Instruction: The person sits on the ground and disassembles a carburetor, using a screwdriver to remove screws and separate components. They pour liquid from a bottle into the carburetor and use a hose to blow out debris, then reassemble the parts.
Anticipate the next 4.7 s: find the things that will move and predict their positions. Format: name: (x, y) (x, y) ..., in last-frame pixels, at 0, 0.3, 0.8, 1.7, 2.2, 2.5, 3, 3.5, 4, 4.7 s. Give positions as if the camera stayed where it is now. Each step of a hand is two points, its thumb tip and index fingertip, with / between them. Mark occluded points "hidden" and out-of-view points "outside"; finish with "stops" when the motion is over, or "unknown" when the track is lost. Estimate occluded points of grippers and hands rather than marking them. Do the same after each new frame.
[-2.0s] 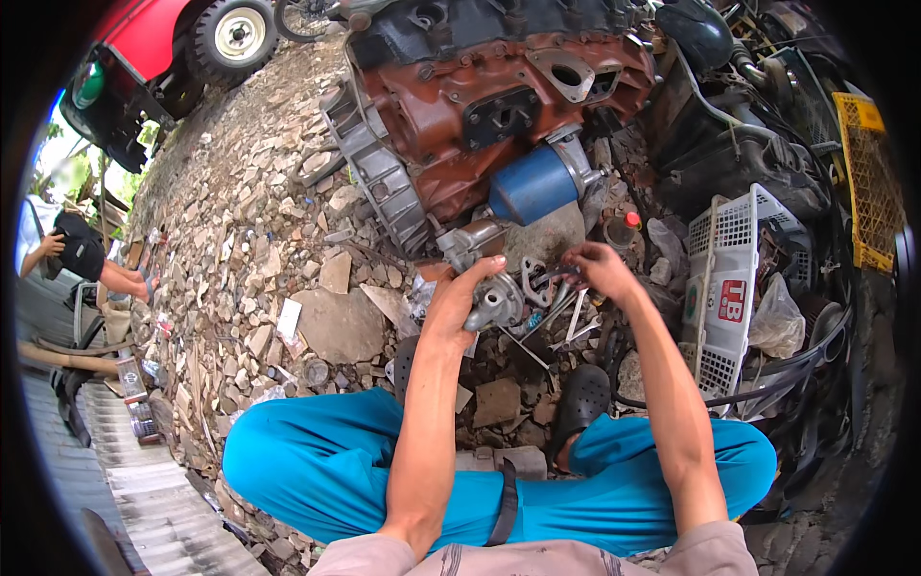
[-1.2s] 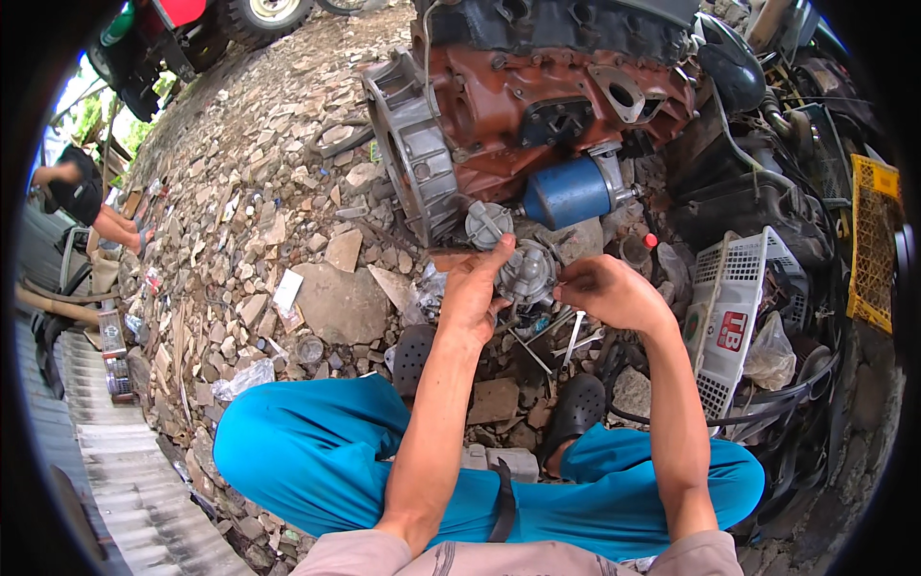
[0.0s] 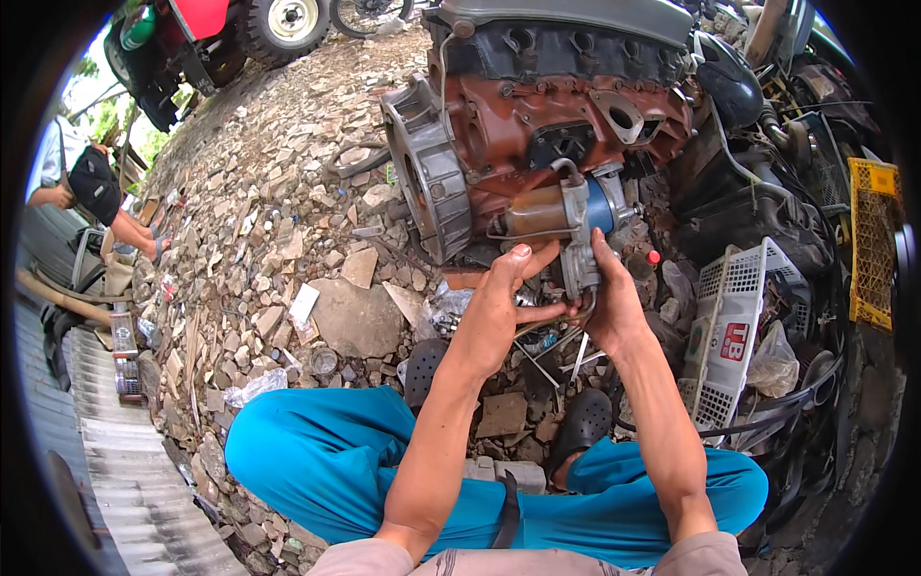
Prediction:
metal carburetor with amber bowl and hose: (573, 235) (591, 243) (619, 268) (657, 293) (660, 297) (655, 294) (603, 266) (606, 282) (617, 303) (609, 319)
left hand: (517, 248)/(546, 234) (544, 263)/(565, 257) (550, 264)/(561, 243) (596, 298)/(599, 269) (603, 312)/(603, 271) (607, 312)/(599, 292) (513, 266)/(548, 256) (508, 240)/(563, 257) (539, 308)/(556, 263) (586, 356)/(556, 274)
right hand: (600, 229)/(562, 251) (613, 237)/(581, 246) (631, 252)/(593, 253) (652, 243)/(609, 236) (663, 241)/(618, 233) (669, 237)/(620, 228) (648, 227)/(621, 219) (635, 268)/(654, 219) (629, 339)/(663, 245) (615, 371)/(656, 260)

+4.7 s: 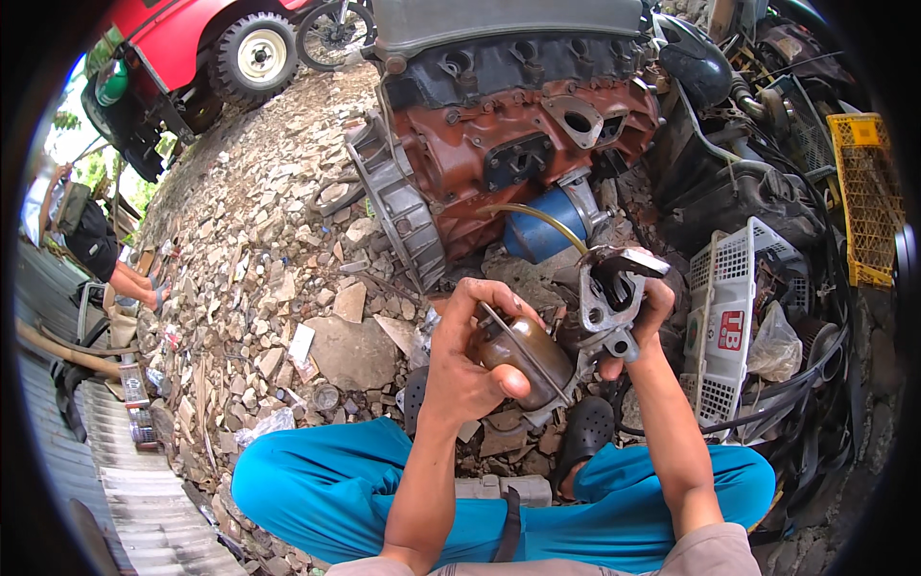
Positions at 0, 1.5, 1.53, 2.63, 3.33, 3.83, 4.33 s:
metal carburetor with amber bowl and hose: (568, 343) (514, 357) (512, 357) (478, 347) (487, 362) (496, 363) (522, 350)
plastic bottle with red cap: hidden (626, 268) (626, 268) (626, 268) (628, 267) (628, 265) (645, 252)
left hand: (525, 394)/(509, 304) (534, 362)/(517, 349) (531, 360)/(514, 349) (441, 328)/(492, 334) (470, 334)/(489, 334) (484, 328)/(494, 338) (498, 323)/(518, 324)
right hand: (588, 390)/(619, 272) (554, 296)/(558, 305) (567, 286)/(571, 299) (617, 306)/(620, 308) (648, 263)/(618, 267) (639, 258)/(617, 265) (665, 244)/(640, 243)

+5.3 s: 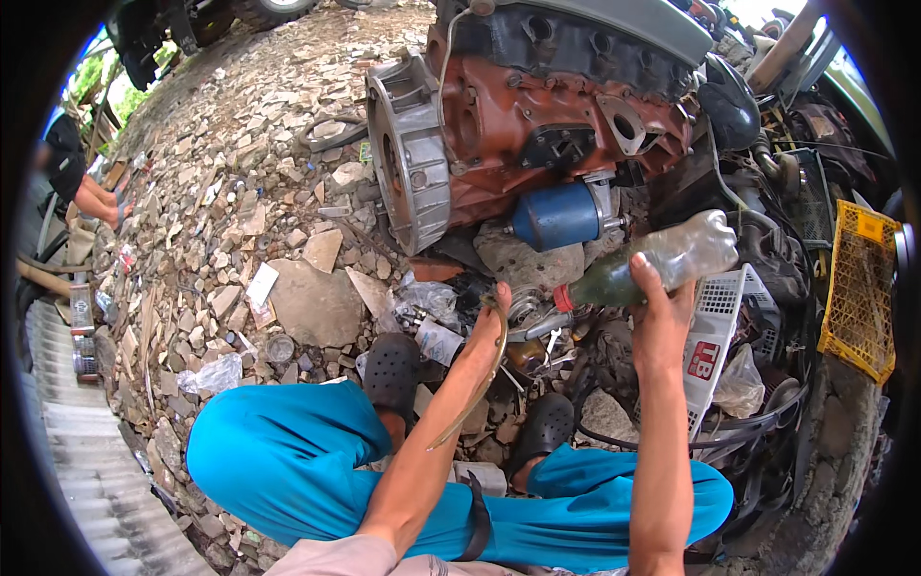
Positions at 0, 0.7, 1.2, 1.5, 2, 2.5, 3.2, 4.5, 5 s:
metal carburetor with amber bowl and hose: (530, 325) (531, 345) (522, 331) (525, 320) (528, 322) (538, 327) (529, 319) (515, 312) (513, 312)
plastic bottle with red cap: (651, 265) (705, 292) (748, 296) (752, 304) (753, 303) (752, 304) (690, 302) (661, 310) (655, 312)
left hand: (498, 283)/(507, 297) (511, 280)/(542, 307) (507, 278)/(539, 309) (510, 289)/(535, 305) (520, 296)/(542, 308) (524, 299)/(540, 313) (489, 268)/(542, 297) (467, 272)/(520, 293) (466, 271)/(516, 294)
right hand: (639, 260)/(662, 244) (619, 293)/(660, 276) (627, 291)/(663, 272) (625, 292)/(666, 276) (622, 291)/(663, 275) (646, 286)/(675, 278) (693, 293)/(669, 287) (669, 303)/(646, 299) (663, 303)/(641, 295)

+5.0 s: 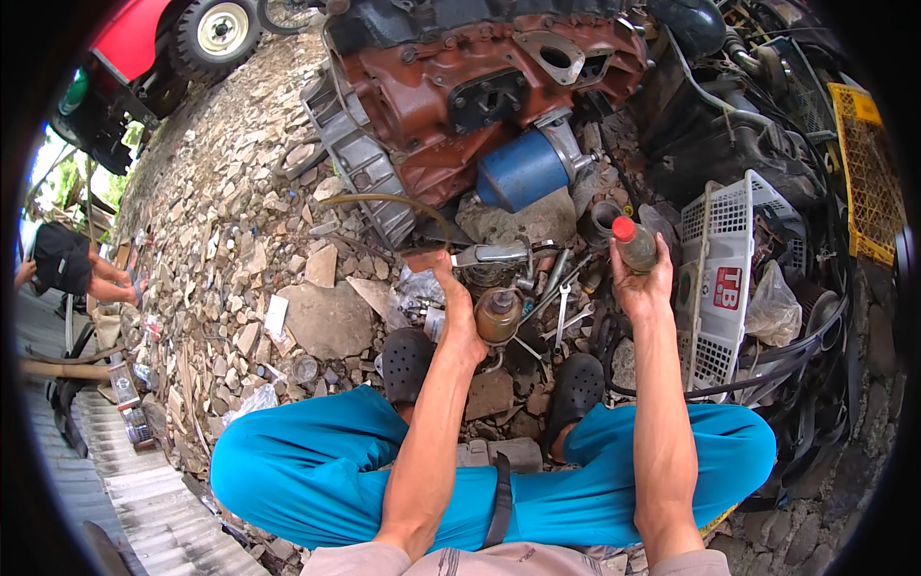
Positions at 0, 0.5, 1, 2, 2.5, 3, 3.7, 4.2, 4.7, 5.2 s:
metal carburetor with amber bowl and hose: (494, 282) (506, 290) (497, 287) (476, 293) (455, 295) (482, 307) (477, 306) (494, 298) (486, 302) (474, 300)
plastic bottle with red cap: (635, 246) (650, 210) (627, 209) (608, 219) stops
thin screwdriver-like tool: hidden hidden hidden hidden hidden (567, 299) (574, 292) (670, 210) (579, 255) (545, 268)
left hand: (430, 255)/(496, 262) (457, 259)/(498, 274) (470, 256)/(476, 278) (430, 270)/(475, 263) (408, 263)/(464, 260) (432, 262)/(478, 251) (425, 262)/(466, 243) (442, 251)/(483, 237) (454, 266)/(485, 263) (440, 264)/(471, 266)
right hand: (661, 231)/(635, 229) (653, 199)/(628, 203) (637, 198)/(618, 201) (564, 316)/(566, 316) (549, 303)/(549, 311) (544, 300)/(546, 307) (551, 307)/(555, 311) (624, 208)/(618, 208) (525, 258)/(523, 247) (509, 267)/(496, 248)

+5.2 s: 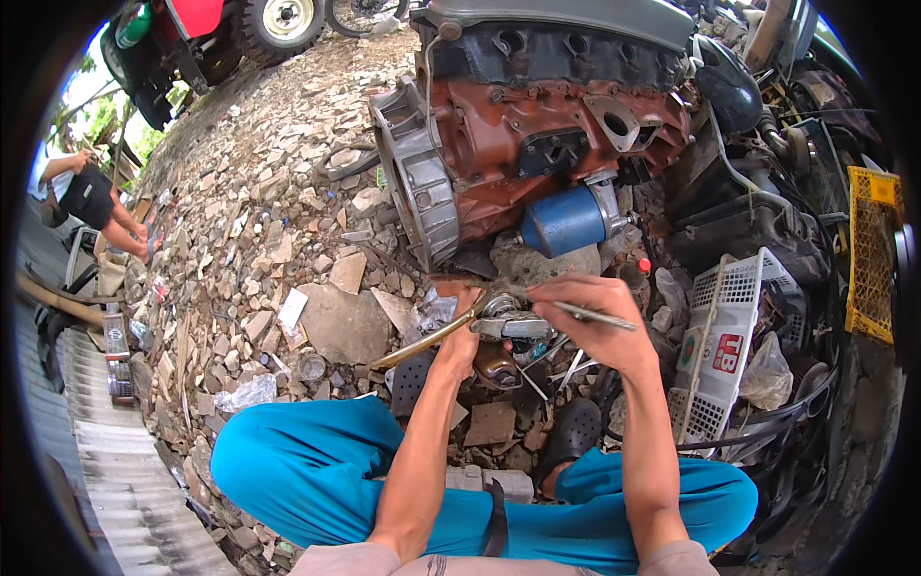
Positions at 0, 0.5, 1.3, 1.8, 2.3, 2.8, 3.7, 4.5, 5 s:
metal carburetor with amber bowl and hose: (502, 331) (501, 335) (492, 325) (490, 331) (483, 324) (480, 311) (481, 299) (482, 306) (490, 312)
thin screwdriver-like tool: (583, 311) (583, 312) (576, 309) (562, 319) (570, 322) (548, 341) (554, 346) (566, 319) (610, 323)
left hand: (477, 292)/(504, 299) (477, 296)/(504, 306) (466, 292)/(488, 290) (460, 288)/(494, 292) (446, 287)/(471, 274) (445, 296)/(457, 267) (443, 295)/(444, 267) (450, 296)/(452, 269) (446, 297)/(460, 264)
right hand: (551, 305)/(543, 286) (554, 318)/(540, 305) (545, 313)/(534, 298) (536, 316)/(525, 300) (542, 315)/(532, 302) (523, 315)/(520, 300) (509, 315)/(505, 307) (525, 307)/(522, 297) (556, 301)/(554, 288)

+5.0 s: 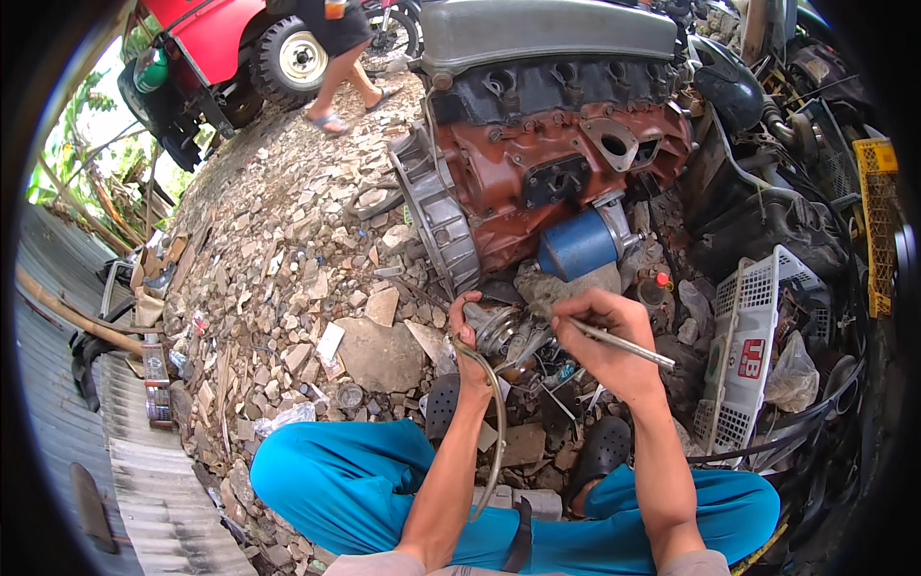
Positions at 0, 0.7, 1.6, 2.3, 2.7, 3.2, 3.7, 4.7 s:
metal carburetor with amber bowl and hose: (507, 337) (491, 322) (495, 324) (500, 326) (502, 325) (518, 325) (534, 312) (523, 312)
thin screwdriver-like tool: (613, 340) (578, 364) (579, 349) (585, 342) (583, 336) (606, 319) (587, 324) (575, 339)
left hand: (463, 325)/(478, 294) (451, 324)/(448, 294) (462, 327)/(454, 295) (464, 324)/(461, 296) (467, 323)/(466, 296) (471, 314)/(477, 297) (509, 327)/(491, 291) (486, 296)/(531, 293)
right hand: (561, 323)/(559, 311) (524, 341)/(521, 329) (529, 339)/(523, 332) (537, 331)/(532, 327) (534, 329)/(527, 323) (576, 280)/(575, 279) (552, 316)/(562, 298) (538, 327)/(552, 282)

